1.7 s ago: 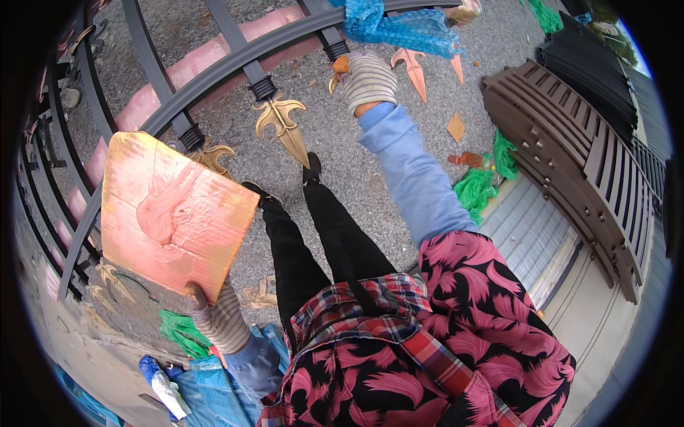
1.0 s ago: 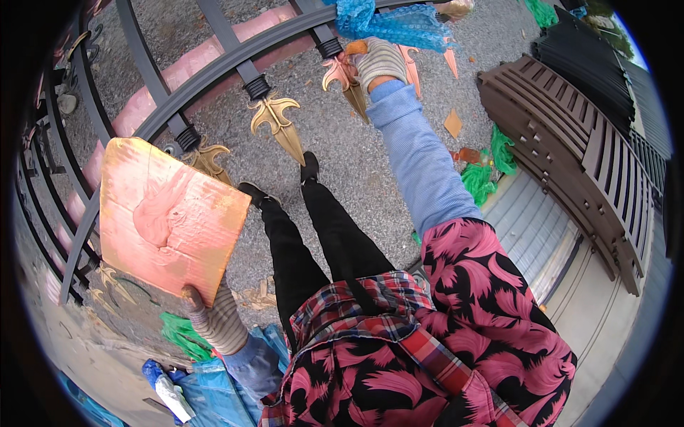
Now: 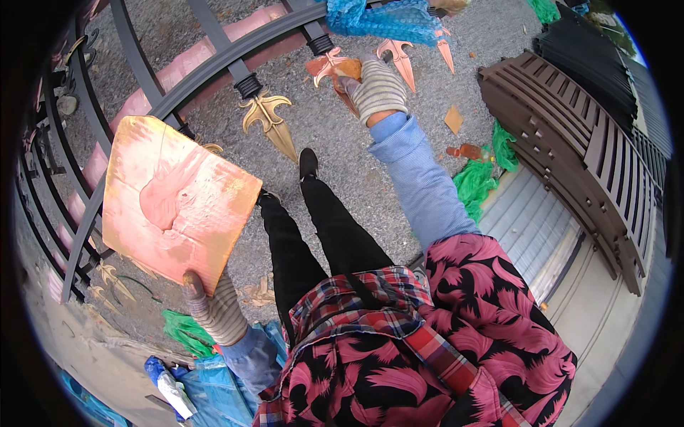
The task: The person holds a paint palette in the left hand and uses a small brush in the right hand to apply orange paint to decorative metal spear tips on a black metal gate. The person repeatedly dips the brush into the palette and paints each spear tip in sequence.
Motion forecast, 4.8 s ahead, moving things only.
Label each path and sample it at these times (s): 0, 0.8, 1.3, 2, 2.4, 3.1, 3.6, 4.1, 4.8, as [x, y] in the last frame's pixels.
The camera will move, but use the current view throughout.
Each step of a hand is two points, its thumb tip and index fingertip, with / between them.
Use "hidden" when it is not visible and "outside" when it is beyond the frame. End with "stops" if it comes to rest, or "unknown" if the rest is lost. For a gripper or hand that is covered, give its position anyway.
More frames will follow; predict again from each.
cardboard paint palette: [176, 203] [185, 197] [181, 201] [192, 192] [190, 191] [191, 197] [186, 194] [184, 194] [202, 191]
small orange sponge brush: [347, 68] [282, 66] [358, 66] [347, 85] [341, 88] [346, 46] [333, 79] [347, 95] [332, 110]
left hand: [187, 283]/[179, 248] [193, 279]/[181, 245] [189, 281]/[183, 246] [193, 272]/[190, 237] [195, 273]/[187, 237] [199, 280]/[187, 244] [195, 279]/[184, 244] [192, 280]/[182, 247] unknown
right hand: [344, 87]/[358, 73] [299, 73]/[305, 53] [355, 78]/[369, 57] [345, 97]/[355, 83] [340, 95]/[350, 86] [339, 52]/[354, 48] [330, 90]/[344, 76] [344, 102]/[357, 96] [332, 123]/[345, 110]

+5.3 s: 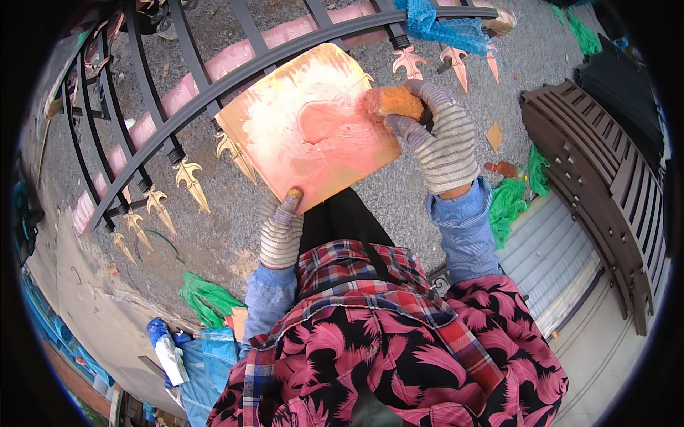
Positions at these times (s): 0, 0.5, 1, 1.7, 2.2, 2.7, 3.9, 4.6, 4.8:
cardboard paint palette: [310, 126] [301, 137] [237, 141] [218, 135] hidden hidden [206, 146] stops
small orange sponge brush: [393, 102] [330, 152] [362, 86] [364, 111] [338, 102] [340, 84] [366, 68] [353, 75] [369, 67]
left hand: [293, 193]/[292, 171] [293, 199]/[298, 181] [225, 210]/[223, 184] [190, 198]/[198, 174] unknown
right hand: [394, 123]/[407, 89] [344, 157]/[334, 133] [362, 101]/[368, 80] [366, 120]/[372, 108] [340, 112]/[349, 99] [344, 91]/[353, 81] [370, 74]/[379, 66] [347, 83]/[357, 77] [365, 75]/[377, 73]

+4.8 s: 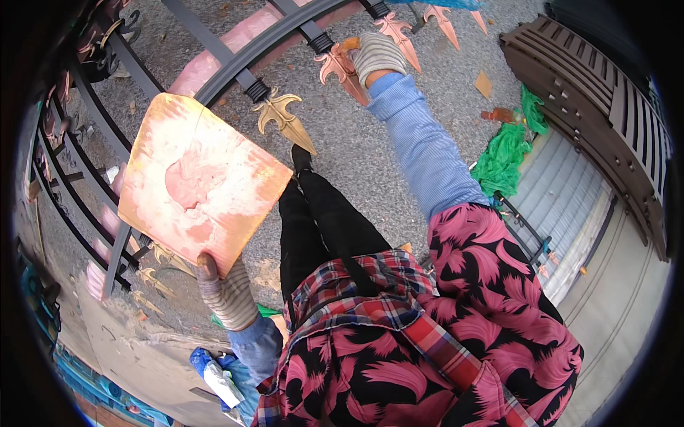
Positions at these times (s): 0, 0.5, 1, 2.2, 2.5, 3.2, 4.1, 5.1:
cardboard paint palette: [201, 183] [192, 201] [204, 198] [184, 201] [178, 214] [174, 220] [173, 224] [205, 192]
small orange sponge brush: [347, 45] [326, 56] [388, 105] [346, 54] [343, 58] [350, 107] [293, 98] [223, 222]
left hand: [202, 263]/[193, 229] [202, 280]/[192, 243] [218, 276]/[208, 248] [198, 284]/[189, 244] [194, 292]/[185, 254] [188, 296]/[179, 257] [188, 294]/[181, 260] [206, 261]/[210, 241]
right hand: [346, 54]/[357, 49] [325, 65]/[333, 62] [382, 101]/[385, 98] [351, 56]/[360, 50] [353, 69]/[359, 57] [352, 119]/[359, 103] [297, 102]/[306, 90] [237, 224]/[233, 204]

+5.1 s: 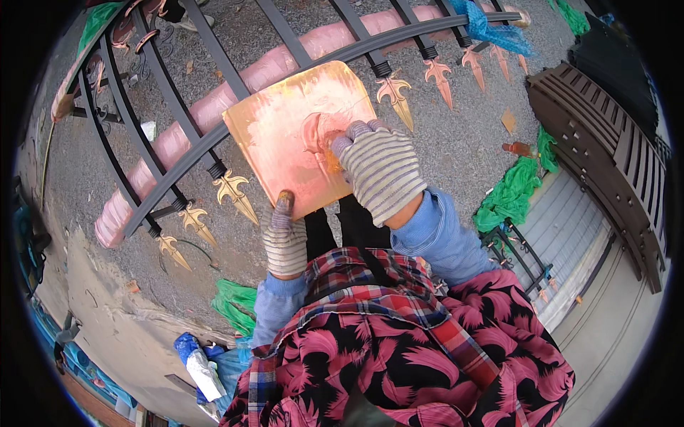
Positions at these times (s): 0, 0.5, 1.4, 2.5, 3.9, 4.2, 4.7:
cardboard paint palette: [305, 137] [286, 133] [272, 143] [244, 174] [244, 172] [239, 175] [230, 184]
small orange sponge brush: [333, 156] [383, 95] [375, 92] [404, 64] [409, 104] [377, 79] [396, 79]
left hand: [290, 198]/[290, 186] [271, 197]/[262, 173] [264, 213]/[251, 186] [244, 239]/[235, 212] [241, 238]/[234, 212] [234, 242]/[230, 217] [229, 249]/[225, 221]
right hand: [347, 159]/[347, 142] [387, 105]/[394, 92] [374, 102]/[382, 92] [402, 70]/[411, 64] [409, 115]/[420, 105] [377, 86]/[387, 80] [403, 84]/[409, 75]

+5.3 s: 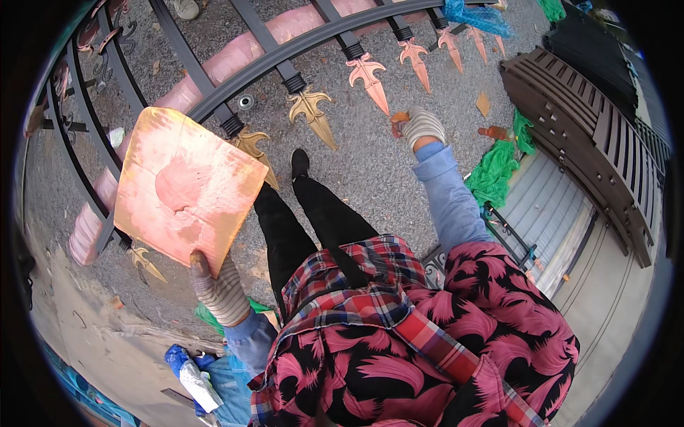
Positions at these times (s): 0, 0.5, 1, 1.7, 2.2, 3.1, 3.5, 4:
cardboard paint palette: [187, 190] [200, 183] [215, 181] [213, 185] [211, 189] [217, 198] [217, 214] [174, 188]
small orange sponge brush: [400, 118] [424, 96] [425, 70] [391, 65] [369, 73] [345, 127] [234, 200] [331, 113]
left hand: [192, 261]/[187, 231] [204, 258]/[199, 228] [216, 252]/[208, 223] [217, 259]/[206, 229] [218, 262]/[205, 234] [218, 260]/[216, 243] [206, 265]/[213, 250] [162, 251]/[165, 226]
right hand: [394, 117]/[405, 116] [416, 99]/[427, 99] [420, 66]/[429, 67] [378, 66]/[391, 66] [370, 84]/[383, 80] [345, 140]/[357, 110] [246, 204]/[243, 190] [331, 123]/[342, 101]

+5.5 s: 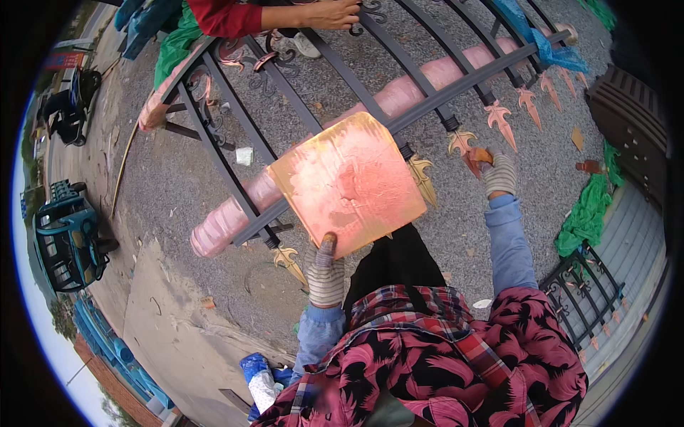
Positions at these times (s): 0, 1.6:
small orange sponge brush: [480, 156] [468, 129]
left hand: [330, 239]/[331, 223] [333, 240]/[343, 236]
right hand: [481, 161]/[484, 151] [478, 120]/[473, 123]

